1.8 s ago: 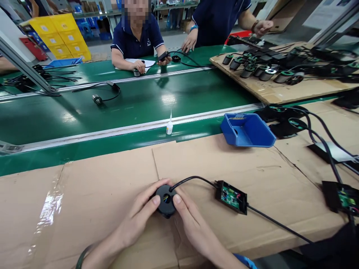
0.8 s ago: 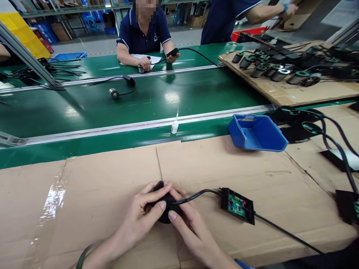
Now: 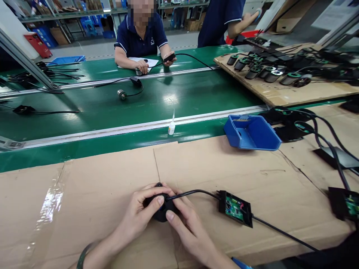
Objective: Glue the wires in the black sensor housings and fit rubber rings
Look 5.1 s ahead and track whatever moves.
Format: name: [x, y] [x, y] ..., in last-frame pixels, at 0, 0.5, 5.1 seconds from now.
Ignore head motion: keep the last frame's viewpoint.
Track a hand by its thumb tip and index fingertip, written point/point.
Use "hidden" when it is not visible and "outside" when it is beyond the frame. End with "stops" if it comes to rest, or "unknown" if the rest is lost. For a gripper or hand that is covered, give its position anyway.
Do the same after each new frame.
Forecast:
right hand: [167, 210]/[159, 190] [167, 208]/[158, 191] [325, 134]/[332, 128]

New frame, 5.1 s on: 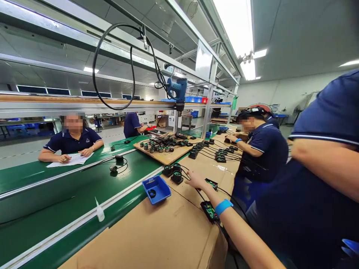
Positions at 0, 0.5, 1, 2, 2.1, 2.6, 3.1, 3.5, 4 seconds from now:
black sensor housing with cable and circuit box: [168, 171] [168, 171] [178, 153] outside outside outside outside outside outside
small white glue bottle: [100, 213] [100, 213] [100, 213] [100, 213] [100, 213] [100, 213] [93, 218] outside [102, 257]
right hand: [184, 179]/[185, 175] [165, 170]/[166, 166] [179, 155]/[178, 148] [195, 247]/[176, 222] [184, 248]/[164, 226] [108, 240]/[104, 235] [92, 220]/[94, 220] outside [103, 254]/[104, 251]

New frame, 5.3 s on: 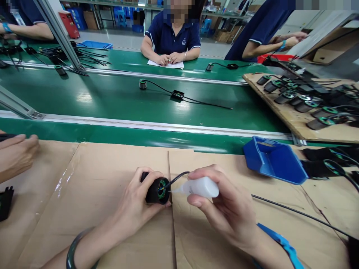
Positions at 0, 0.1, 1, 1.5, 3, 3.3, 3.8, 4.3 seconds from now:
small white glue bottle: [200, 188] [197, 188] [187, 189] [186, 187] [209, 159] [203, 179] [189, 195] [185, 197]
left hand: [164, 198]/[166, 180] [163, 198]/[166, 180] [164, 197]/[165, 180] [162, 198]/[165, 180] [171, 206]/[165, 189] [172, 214]/[165, 195] [173, 211]/[164, 192] [173, 210]/[164, 192]
right hand: [191, 194]/[190, 179] [188, 195]/[187, 182] [177, 191]/[176, 183] [177, 188]/[177, 181] [211, 156]/[203, 152] [197, 182]/[192, 171] [182, 201]/[177, 186] [177, 202]/[172, 188]

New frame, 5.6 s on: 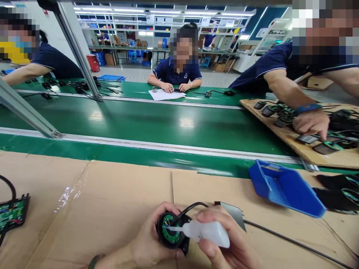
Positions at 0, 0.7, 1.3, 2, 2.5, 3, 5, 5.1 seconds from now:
black sensor housing with cable and circuit box: [172, 229] [170, 231] [171, 232] [166, 222] [166, 221] [166, 221] [181, 226] [181, 226]
small white glue bottle: [206, 232] [208, 236] [207, 240] [203, 239] [203, 239] [200, 237] [196, 153] [196, 153]
left hand: [188, 264]/[179, 219] [188, 264]/[180, 220] [186, 256]/[180, 222] [172, 228]/[177, 217] [166, 227]/[176, 216] [165, 227]/[177, 216] unknown
right hand: [203, 237]/[199, 220] [207, 245]/[201, 225] [207, 249]/[200, 227] [200, 246]/[195, 230] [197, 244]/[195, 229] [195, 243]/[194, 230] [263, 175]/[266, 171] [263, 178]/[264, 174]

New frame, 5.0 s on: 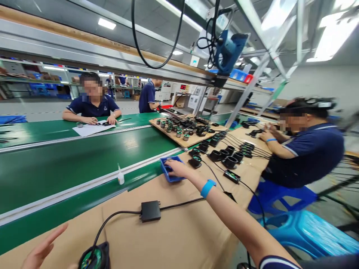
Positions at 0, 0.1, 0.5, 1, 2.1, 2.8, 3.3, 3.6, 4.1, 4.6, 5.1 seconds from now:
black sensor housing with cable and circuit box: [94, 259] [94, 259] [94, 259] [95, 268] [90, 267] [92, 267] [94, 264] [96, 264] [93, 268] outside outside
black rubber ring cap: hidden hidden [112, 237] outside [83, 265] [85, 267] [89, 265] [92, 265] [89, 267] stops
right hand: [166, 170]/[166, 167] [167, 172]/[166, 170] [118, 242]/[109, 223] outside/[93, 248] [105, 249]/[98, 254] [107, 249]/[100, 251] [106, 251]/[99, 252] [108, 247]/[102, 251] [110, 260]/[111, 243] [94, 264]/[88, 263] [98, 268]/[91, 242]

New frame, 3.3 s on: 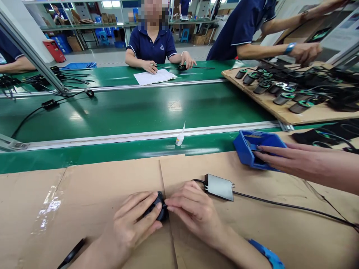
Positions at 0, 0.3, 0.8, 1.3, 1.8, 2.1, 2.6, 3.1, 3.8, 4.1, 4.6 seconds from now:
black sensor housing with cable and circuit box: [156, 207] [158, 207] [156, 210] [155, 212] [155, 213] [157, 208] [158, 212] [160, 213] [160, 216] [159, 216] [158, 219]
black rubber ring cap: [153, 207] [155, 207] [154, 210] [154, 213] [155, 214] [157, 211] [158, 217] [160, 217] [159, 219] [159, 218] [157, 222]
left hand: [157, 218]/[161, 206] [159, 224]/[164, 206] [160, 218]/[162, 207] [156, 221]/[160, 202] [166, 220]/[157, 196] [154, 218]/[157, 197] [152, 212]/[157, 203] [158, 205]/[157, 193] [154, 205]/[162, 200] [153, 204]/[160, 202] [156, 211]/[159, 205]
right hand: [169, 205]/[164, 204] [172, 203]/[166, 205] [173, 215]/[174, 200] [160, 213]/[151, 204] [162, 216]/[155, 190] [166, 217]/[159, 192] [164, 221]/[157, 199] [167, 215]/[156, 199] [165, 210]/[155, 197] [165, 210]/[154, 198] [165, 216]/[154, 202]

